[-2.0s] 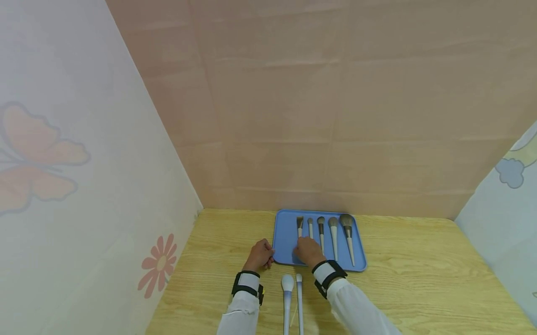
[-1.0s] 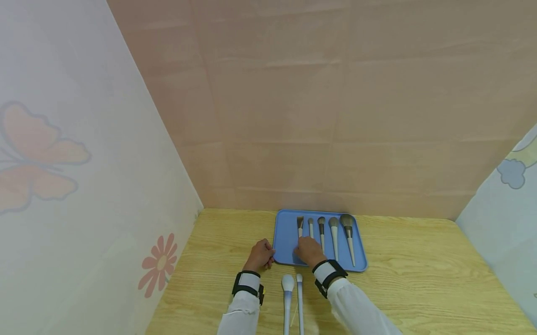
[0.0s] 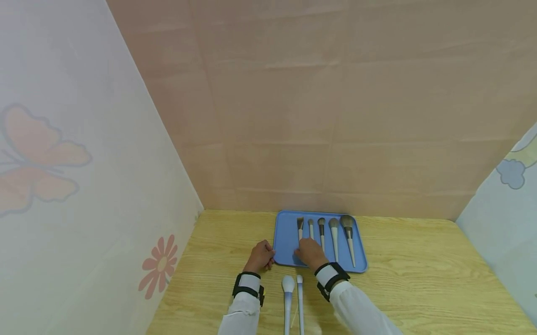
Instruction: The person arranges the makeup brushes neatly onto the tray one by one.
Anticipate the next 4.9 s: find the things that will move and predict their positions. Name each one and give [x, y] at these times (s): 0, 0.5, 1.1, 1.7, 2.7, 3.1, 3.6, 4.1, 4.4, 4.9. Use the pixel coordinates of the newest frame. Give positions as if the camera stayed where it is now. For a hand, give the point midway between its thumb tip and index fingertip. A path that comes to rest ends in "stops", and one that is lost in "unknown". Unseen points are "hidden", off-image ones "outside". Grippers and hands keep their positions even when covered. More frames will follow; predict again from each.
slim white makeup brush: [301, 305] [301, 305] [301, 305] [301, 305] [301, 305] [301, 305] [300, 306] [302, 303] [302, 294] [301, 277]
right hand: [303, 256] [309, 256] [317, 266] [318, 280] [313, 328] [309, 332] [307, 333] [309, 331] [309, 324] [306, 303]

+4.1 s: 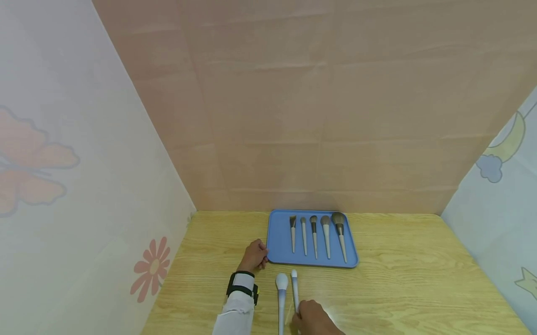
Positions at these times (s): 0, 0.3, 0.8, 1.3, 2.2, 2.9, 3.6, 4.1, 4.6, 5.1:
slim white makeup brush: [296, 300] [296, 291] [295, 274] [295, 255] [291, 232] [288, 230] [284, 232] stops
right hand: [303, 327] [303, 319] [300, 299] [300, 278] [297, 251] [293, 247] [289, 247] stops

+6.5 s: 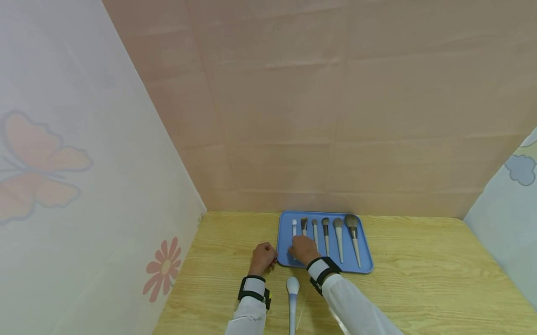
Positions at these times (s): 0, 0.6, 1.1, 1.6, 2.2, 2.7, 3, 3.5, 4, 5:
right hand: [297, 253] [296, 254] [296, 254] [296, 252] [296, 252] [305, 254] [311, 261] [311, 284] [307, 312] outside

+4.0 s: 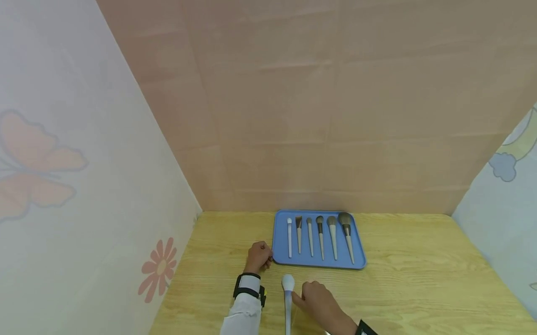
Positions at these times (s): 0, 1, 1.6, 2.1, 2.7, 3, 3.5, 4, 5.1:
large white fluffy makeup brush: [288, 306] [288, 306] [288, 304] [287, 301] [287, 285] [290, 277] [297, 257] [296, 239] [285, 231]
right hand: [303, 307] outside unknown

